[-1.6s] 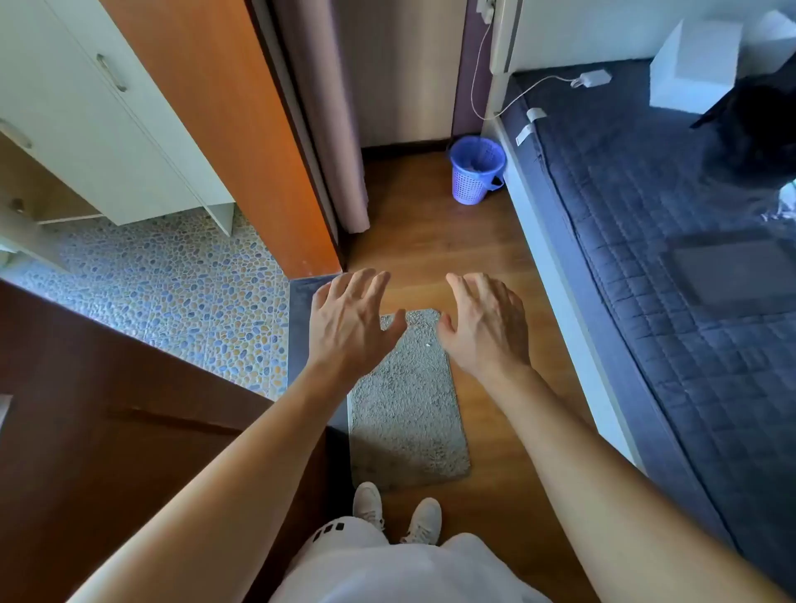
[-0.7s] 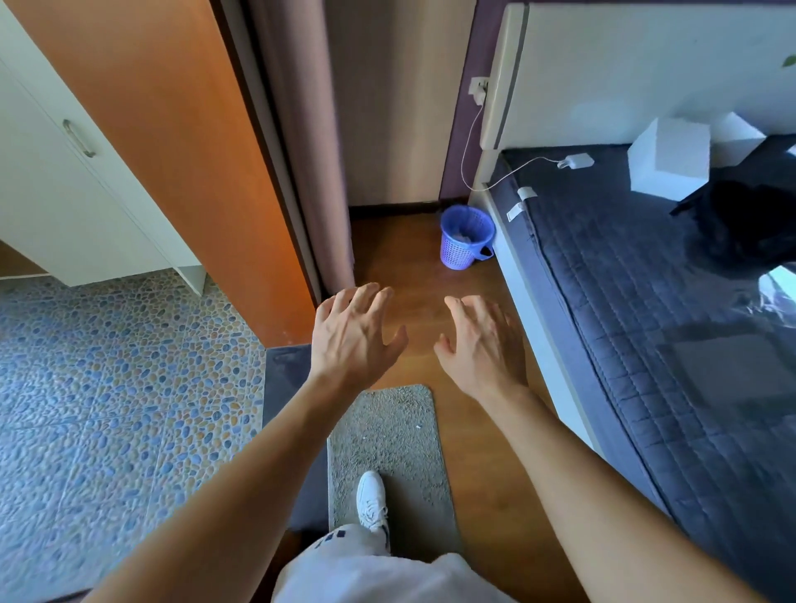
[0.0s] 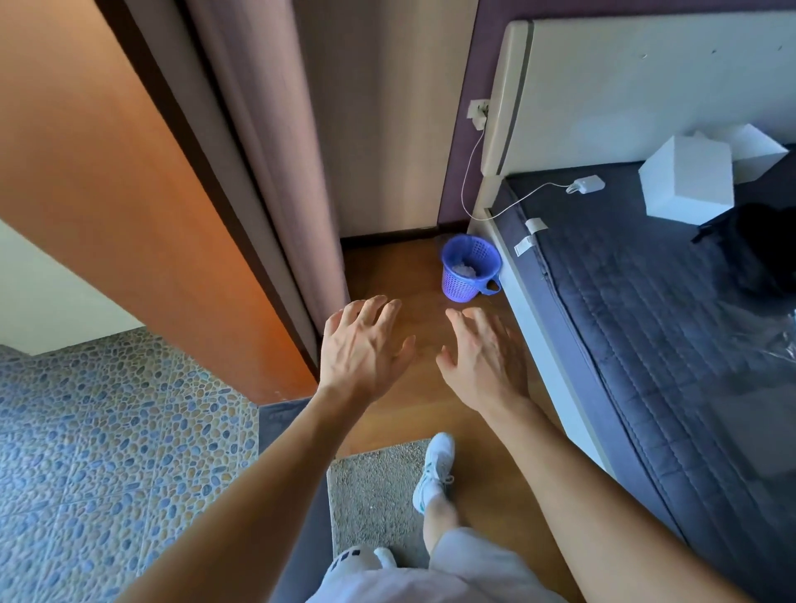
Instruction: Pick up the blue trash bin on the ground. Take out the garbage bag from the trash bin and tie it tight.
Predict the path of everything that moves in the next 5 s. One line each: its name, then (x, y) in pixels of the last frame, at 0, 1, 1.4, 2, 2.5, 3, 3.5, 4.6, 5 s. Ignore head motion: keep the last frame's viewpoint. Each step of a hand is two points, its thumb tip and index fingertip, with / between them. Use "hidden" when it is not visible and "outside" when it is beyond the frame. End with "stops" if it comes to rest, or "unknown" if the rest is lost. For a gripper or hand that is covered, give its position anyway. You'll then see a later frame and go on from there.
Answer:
left hand: (411, 340)/(392, 307) (465, 176)/(451, 160) (464, 132)/(458, 131) (474, 133)/(471, 130) (479, 174)/(474, 175) (460, 239)/(457, 238) (459, 268)/(458, 260) (466, 276)/(465, 269) (467, 266)/(463, 263)
right hand: (447, 353)/(452, 317) (488, 189)/(493, 168) (493, 145)/(501, 129) (501, 147)/(511, 135) (508, 173)/(513, 177) (484, 248)/(490, 248) (486, 272)/(492, 270) (502, 256)/(496, 258) (489, 246)/(484, 248)

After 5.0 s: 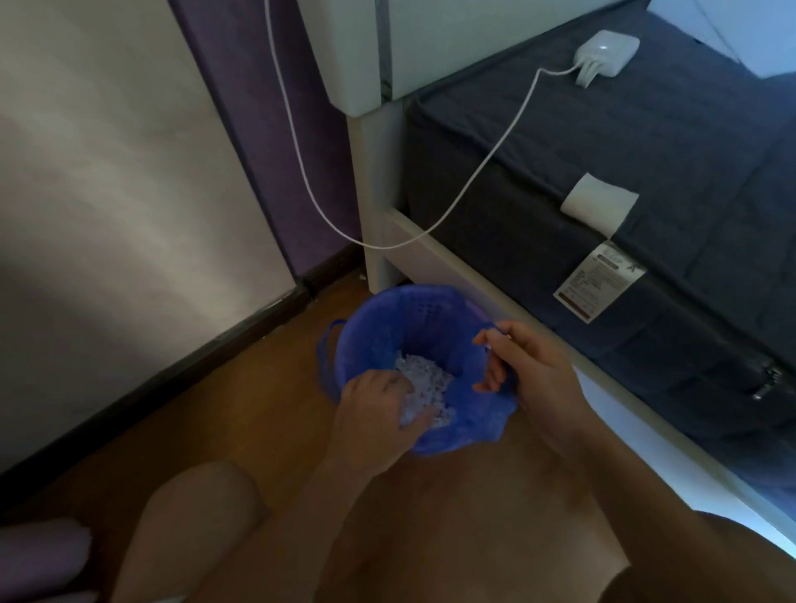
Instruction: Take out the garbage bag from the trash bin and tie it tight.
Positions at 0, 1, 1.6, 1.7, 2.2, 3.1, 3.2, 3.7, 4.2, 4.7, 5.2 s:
blue plastic garbage bag: (425, 370) (418, 372) (429, 361) (431, 355) (429, 374) (427, 374) (422, 379) (426, 377) (445, 396) (438, 385) (426, 406)
left hand: (432, 407)/(412, 390) (357, 302)/(361, 322) (371, 267)/(378, 281) (386, 265)/(392, 276) (450, 302)/(444, 269) (334, 288)/(343, 307) (331, 284)/(340, 306) (393, 311)/(407, 321) (442, 372)/(460, 321) (420, 364)/(421, 352) (422, 367)/(440, 345)
right hand: (487, 334)/(474, 345) (486, 306)/(474, 320) (497, 289)/(486, 293) (501, 292)/(483, 271) (424, 316)/(435, 341) (492, 341)/(518, 295) (469, 363)/(478, 307) (483, 289)/(481, 310) (444, 359)/(448, 342) (484, 284)/(467, 302) (440, 363)/(429, 339)

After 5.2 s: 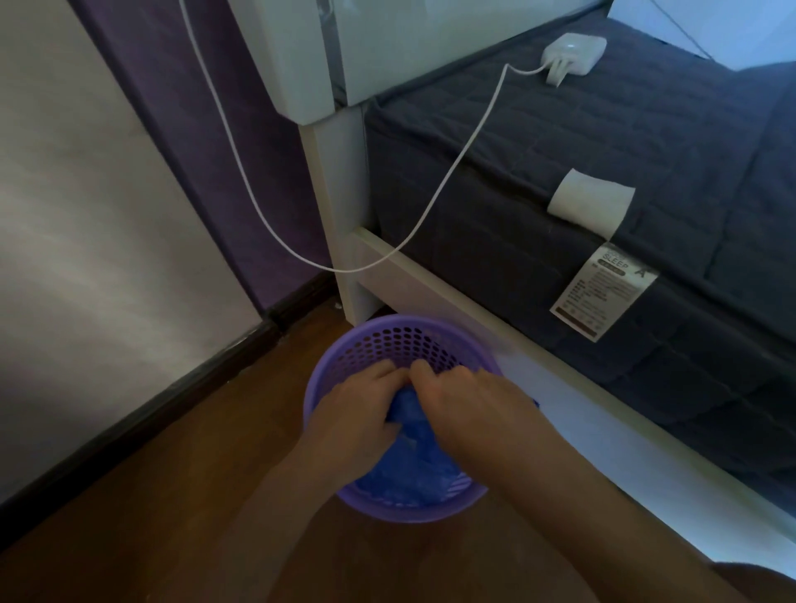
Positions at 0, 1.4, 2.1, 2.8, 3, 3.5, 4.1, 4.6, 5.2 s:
blue plastic garbage bag: (410, 458) (415, 436) (404, 454) (396, 450) (397, 448) (401, 442) (398, 431) (392, 423) (399, 430)
left hand: (402, 409)/(422, 380) (421, 386)/(427, 371) (405, 381)/(409, 399) (393, 366)/(409, 392) (393, 364)/(405, 387) (385, 400)/(378, 411) (352, 377)/(355, 384) (305, 335)/(307, 350) (225, 386)/(214, 406)
right hand: (422, 404)/(407, 375) (417, 352)/(406, 363) (400, 412)/(412, 405) (402, 409)/(398, 372) (402, 395)/(409, 392) (436, 349)/(450, 382) (495, 319)/(501, 345) (524, 331)/(539, 358) (583, 389)/(597, 411)

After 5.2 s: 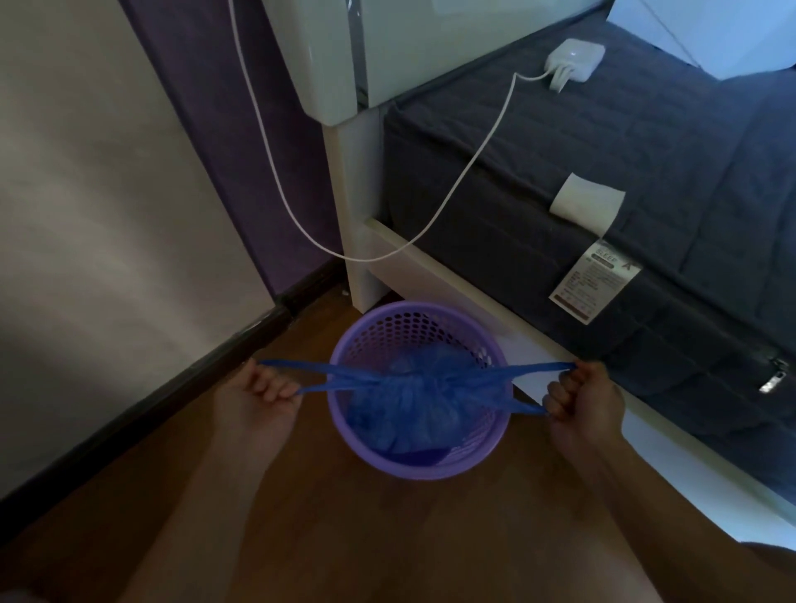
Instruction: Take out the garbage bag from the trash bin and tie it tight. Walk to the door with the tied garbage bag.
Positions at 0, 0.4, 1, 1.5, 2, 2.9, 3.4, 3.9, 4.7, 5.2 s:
blue plastic garbage bag: (417, 402) (418, 415) (458, 377) hidden hidden hidden hidden hidden hidden hidden
left hand: (261, 363)/(255, 380) (347, 330)/(367, 343) (410, 277)/(433, 291) unknown
right hand: (575, 368)/(587, 386) (515, 336)/(498, 357) (490, 268)/(481, 286) unknown

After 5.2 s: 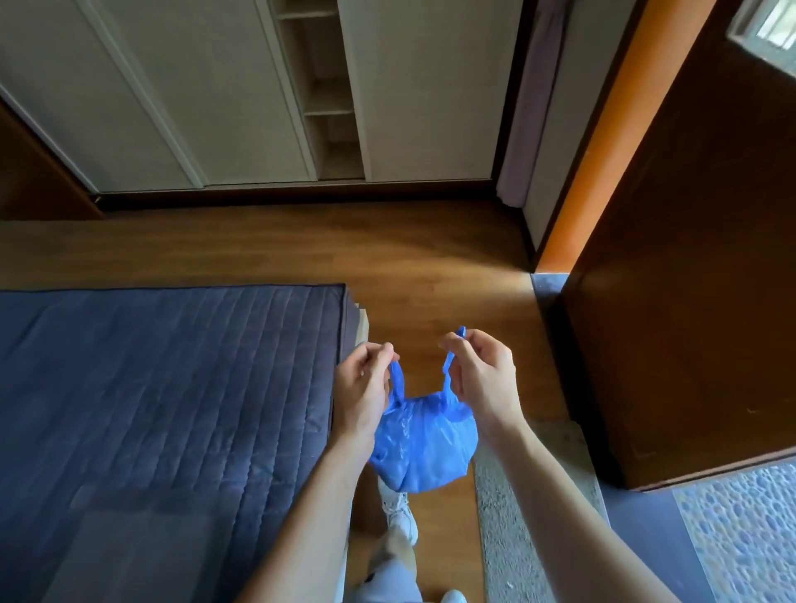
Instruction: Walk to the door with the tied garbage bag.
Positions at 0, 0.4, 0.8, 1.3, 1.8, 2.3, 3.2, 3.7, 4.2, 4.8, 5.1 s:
blue plastic garbage bag: (424, 441) (391, 284) (372, 208) (384, 172) (386, 113) (343, 106) (246, 91) (205, 79) (167, 98) (68, 111) (50, 119)
left hand: (389, 349)/(397, 368) (372, 228)/(376, 237) (364, 173)/(373, 178) (370, 139)/(376, 140) (365, 96)/(368, 105) (318, 88)/(323, 91) (211, 81)/(220, 88) (175, 80)/(182, 78) (120, 92)/(129, 89) (34, 109)/(42, 103) outside/(6, 114)
right hand: (447, 343)/(456, 365) (411, 220)/(424, 240) (395, 170)/(396, 178) (392, 126)/(394, 140) (386, 84)/(389, 83) (339, 82)/(341, 83) (226, 70)/(232, 71) (187, 66)/(194, 63) (134, 83)/(148, 92) (50, 98)/(59, 104) (10, 103)/(27, 112)

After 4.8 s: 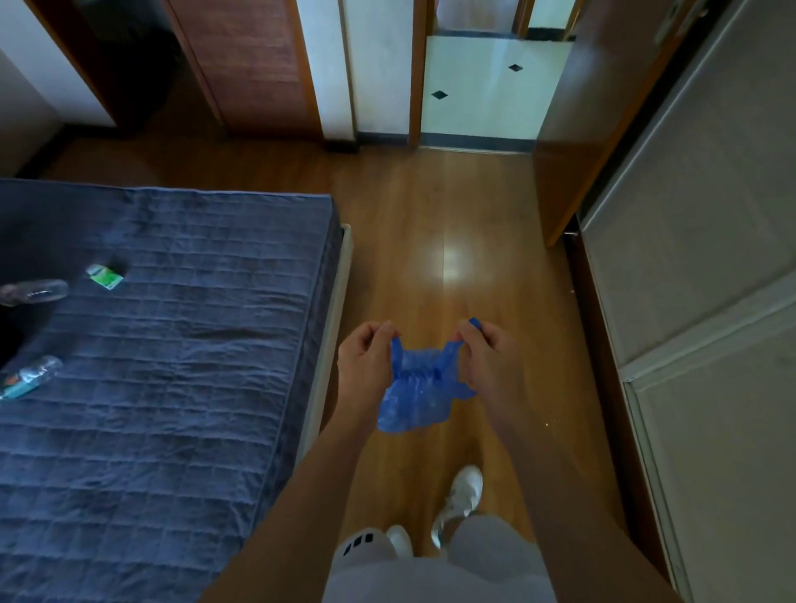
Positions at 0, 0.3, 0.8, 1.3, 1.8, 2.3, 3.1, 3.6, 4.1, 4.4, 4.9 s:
blue plastic garbage bag: (418, 390) (415, 337) (425, 165) (406, 150) (358, 56) (373, 50) (390, 0) outside outside outside (368, 45)
left hand: (390, 329)/(401, 345) (384, 258)/(394, 267) (396, 146)/(408, 148) (373, 106)/(382, 112) (336, 45)/(344, 45) (348, 24)/(357, 25) outside outside outside outside (359, 41)/(360, 41)
right hand: (462, 326)/(454, 350) (441, 249)/(442, 275) (444, 131)/(439, 142) (419, 95)/(416, 105) (382, 42)/(376, 45) (383, 11)/(381, 15) outside outside outside outside (377, 39)/(378, 41)

